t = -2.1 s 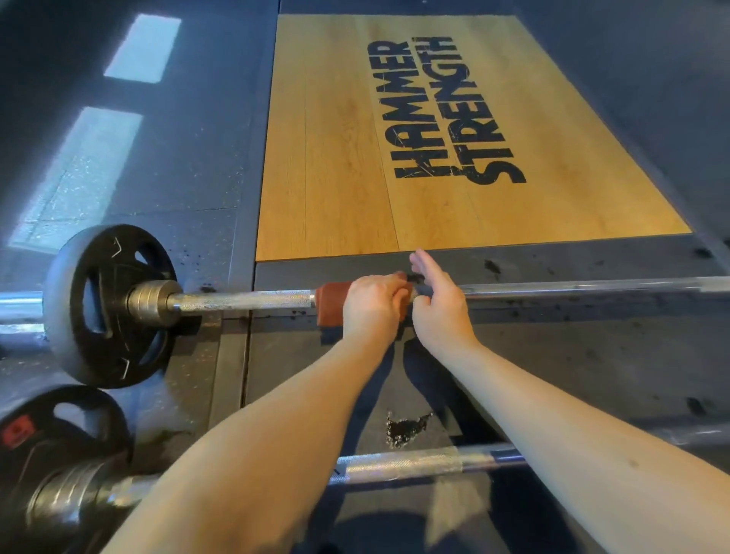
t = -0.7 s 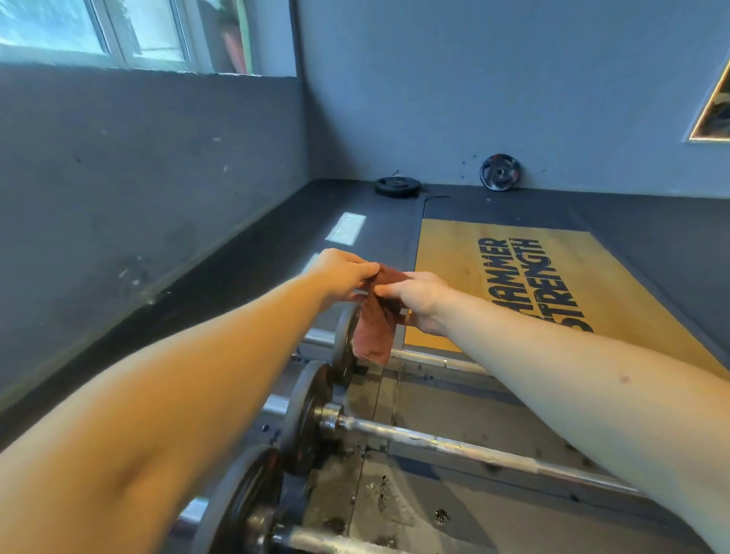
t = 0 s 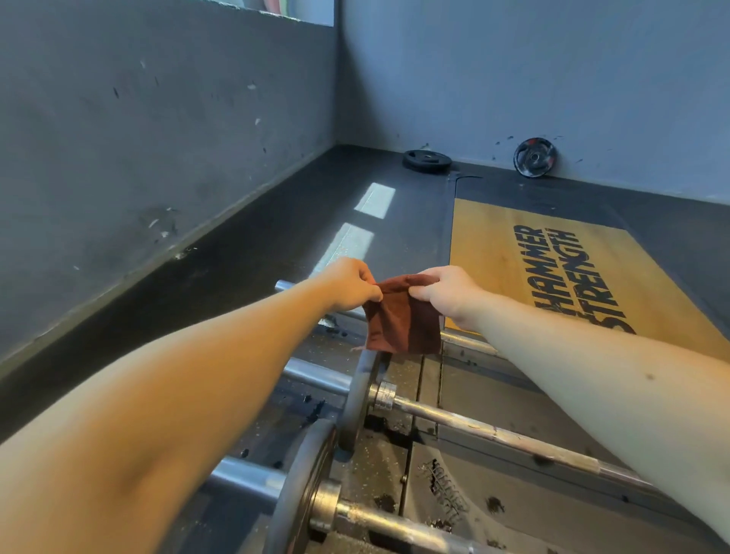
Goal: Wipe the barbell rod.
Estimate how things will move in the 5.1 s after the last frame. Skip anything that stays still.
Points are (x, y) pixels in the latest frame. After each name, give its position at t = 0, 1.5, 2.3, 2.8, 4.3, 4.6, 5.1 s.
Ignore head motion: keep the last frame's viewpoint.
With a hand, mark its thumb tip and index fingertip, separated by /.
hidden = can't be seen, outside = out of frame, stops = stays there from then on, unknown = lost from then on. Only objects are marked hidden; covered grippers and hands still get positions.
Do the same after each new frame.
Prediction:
reddish-brown cloth: (403, 316) (332, 283) (354, 300) (344, 295) (306, 288) (323, 293) (353, 298)
steel barbell rod: (473, 344) (473, 344) (473, 344) (456, 348) (452, 347) (452, 347) (458, 353)
left hand: (377, 296)/(371, 295) (319, 274)/(316, 272) (313, 299)/(313, 292) (276, 285)/(275, 285) stops
right hand: (407, 290)/(404, 290) (344, 257)/(351, 259) (353, 299)/(363, 287) (325, 296)/(327, 287) (307, 293)/(301, 280) (308, 294)/(310, 279) (347, 303)/(351, 287)

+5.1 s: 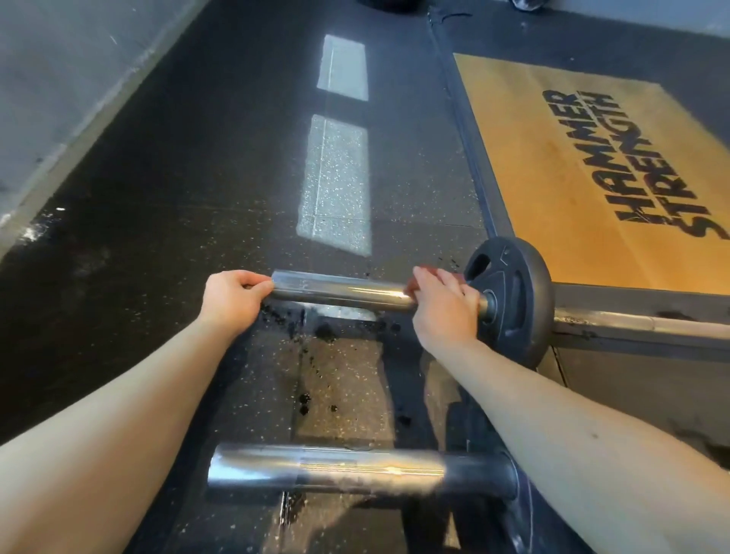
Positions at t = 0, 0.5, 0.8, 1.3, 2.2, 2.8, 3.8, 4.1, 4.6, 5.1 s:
reddish-brown cloth: (433, 286) (389, 283) (457, 292) (376, 279) (411, 290) (424, 305) (409, 300) (401, 288) (408, 291) (339, 288)
steel barbell rod: (576, 322) (577, 320) (583, 321) (578, 321) (571, 321) (352, 295) (557, 321) (565, 318) (576, 320) (570, 322)
left hand: (268, 282)/(268, 279) (266, 279)/(266, 275) (267, 280)/(268, 279) (268, 279)/(269, 278) (289, 266)/(288, 293) (310, 302)/(302, 287) (314, 302)/(313, 267) (266, 270)/(264, 264) (274, 277)/(271, 279) (267, 277)/(269, 278)
right hand: (425, 297)/(422, 263) (370, 302)/(364, 261) (416, 303)/(428, 273) (393, 298)/(372, 256) (414, 300)/(408, 261) (411, 302)/(400, 269) (408, 309)/(414, 260) (390, 298)/(385, 282) (421, 294)/(416, 274) (367, 289)/(354, 267)

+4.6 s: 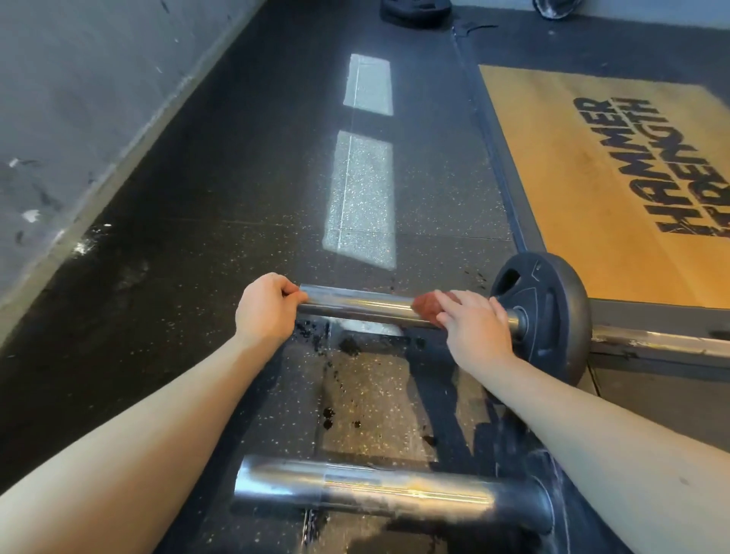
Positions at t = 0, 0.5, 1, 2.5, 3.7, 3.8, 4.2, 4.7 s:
reddish-brown cloth: (433, 307) (364, 303) (355, 299) (485, 344) (462, 313) (419, 304) (484, 318) (405, 306)
steel barbell rod: (614, 338) (611, 342) (614, 339) (638, 337) (613, 335) (612, 335) (612, 335) (617, 337)
left hand: (301, 292)/(298, 293) (294, 291)/(296, 292) (296, 289)/(296, 288) (371, 320)/(380, 274) (314, 291)/(296, 275) (313, 293)/(294, 276) (314, 293)/(296, 280) (315, 295)/(298, 281)
right hand: (447, 311)/(441, 290) (392, 305)/(379, 283) (369, 312)/(359, 286) (429, 325)/(425, 277) (403, 299)/(396, 304) (365, 296)/(363, 305) (425, 291)/(422, 303) (415, 295)/(407, 290)

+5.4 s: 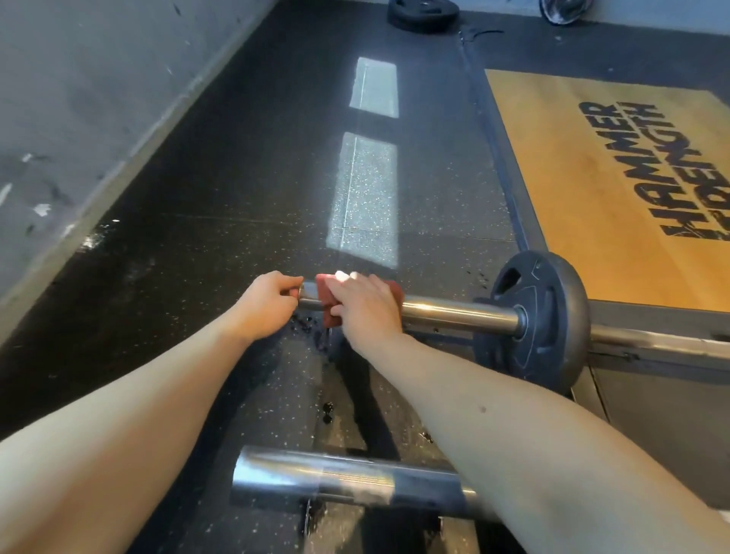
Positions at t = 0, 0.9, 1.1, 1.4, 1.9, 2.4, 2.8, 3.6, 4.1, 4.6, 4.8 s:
reddish-brown cloth: (342, 297) (485, 335) (485, 343) (512, 316) (456, 322) (403, 300) (423, 312) (467, 314) (349, 299) (463, 318) (471, 326)
steel barbell rod: (613, 337) (407, 307) (408, 308) (619, 338) (618, 336) (614, 335) (619, 337) (622, 336) (617, 336) (623, 337) (404, 307)
left hand: (292, 295)/(306, 281) (370, 306)/(368, 269) (369, 310)/(374, 267) (368, 308)/(377, 289) (362, 311)/(364, 278) (318, 291)/(313, 275) (317, 295)/(296, 270) (313, 297)/(306, 275) (312, 296)/(307, 274) (362, 300)/(354, 272) (370, 303)/(365, 273)
right hand: (334, 306)/(326, 277) (444, 325)/(435, 293) (443, 326)/(437, 292) (441, 335)/(447, 300) (462, 334)/(461, 295) (408, 282)/(402, 280) (425, 299)/(427, 297) (469, 302)/(463, 287) (354, 307)/(349, 283) (460, 341)/(461, 292) (448, 318)/(448, 282)

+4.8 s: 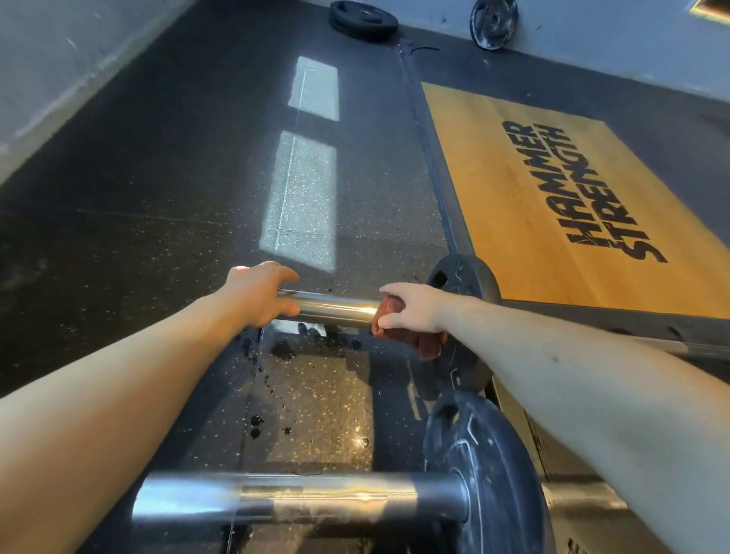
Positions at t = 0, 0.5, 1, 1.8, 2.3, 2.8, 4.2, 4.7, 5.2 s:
reddish-brown cloth: (401, 327) (409, 331) (389, 322) (262, 306) (344, 303) (392, 316) (483, 310) (484, 310) (480, 317)
steel barbell rod: (336, 310) (336, 310) (526, 334) (520, 330) (521, 329) (526, 332) (560, 329) (548, 317) (550, 321)
small black weight plate: (463, 320) (462, 322) (464, 315) (460, 310) (460, 310) (460, 310) (464, 317) (466, 305) (465, 309)
left hand: (300, 307)/(296, 275) (297, 314)/(300, 277) (290, 325)/(294, 297) (224, 299)/(224, 293) (228, 298)/(224, 299) (231, 297)/(225, 299) (256, 286)/(237, 282) (262, 272)/(230, 268) (261, 278)/(234, 270)
right hand: (379, 320)/(380, 284) (378, 329)/(380, 316) (377, 338)/(382, 295) (244, 277)/(255, 293) (317, 299)/(322, 286) (395, 309)/(396, 284) (459, 297)/(483, 284) (457, 300)/(487, 286) (454, 312)/(483, 292)

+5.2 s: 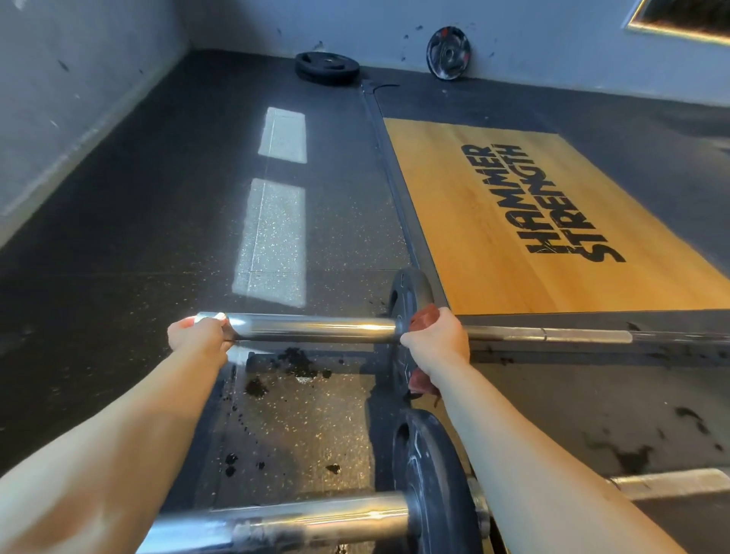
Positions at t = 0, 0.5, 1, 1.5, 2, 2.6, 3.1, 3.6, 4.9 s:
reddish-brown cloth: (424, 337) (408, 323) (391, 322) (358, 324) (391, 310) (397, 327) (393, 341) (407, 360) (415, 343)
steel barbell rod: (493, 334) (481, 323) (475, 323) (470, 328) (490, 338) stops
small black weight plate: (413, 331) (397, 323) (384, 322) (351, 320) (347, 305) (351, 314) (356, 325) (361, 342) hidden
left hand: (225, 322)/(201, 317) (232, 312)/(215, 307) (233, 303)/(219, 300) (232, 314)/(216, 316) (377, 260)/(364, 251) (376, 282)/(361, 273) (378, 322)/(361, 303) (385, 302)/(366, 285) (393, 301)/(367, 279)
right hand: (400, 335)/(426, 313) (380, 322)/(402, 307) (370, 306)/(393, 297) (331, 312)/(363, 299) (401, 310)/(396, 301) (413, 336)/(403, 314) (400, 345)/(393, 321) (412, 368)/(410, 347) (421, 348)/(416, 339)

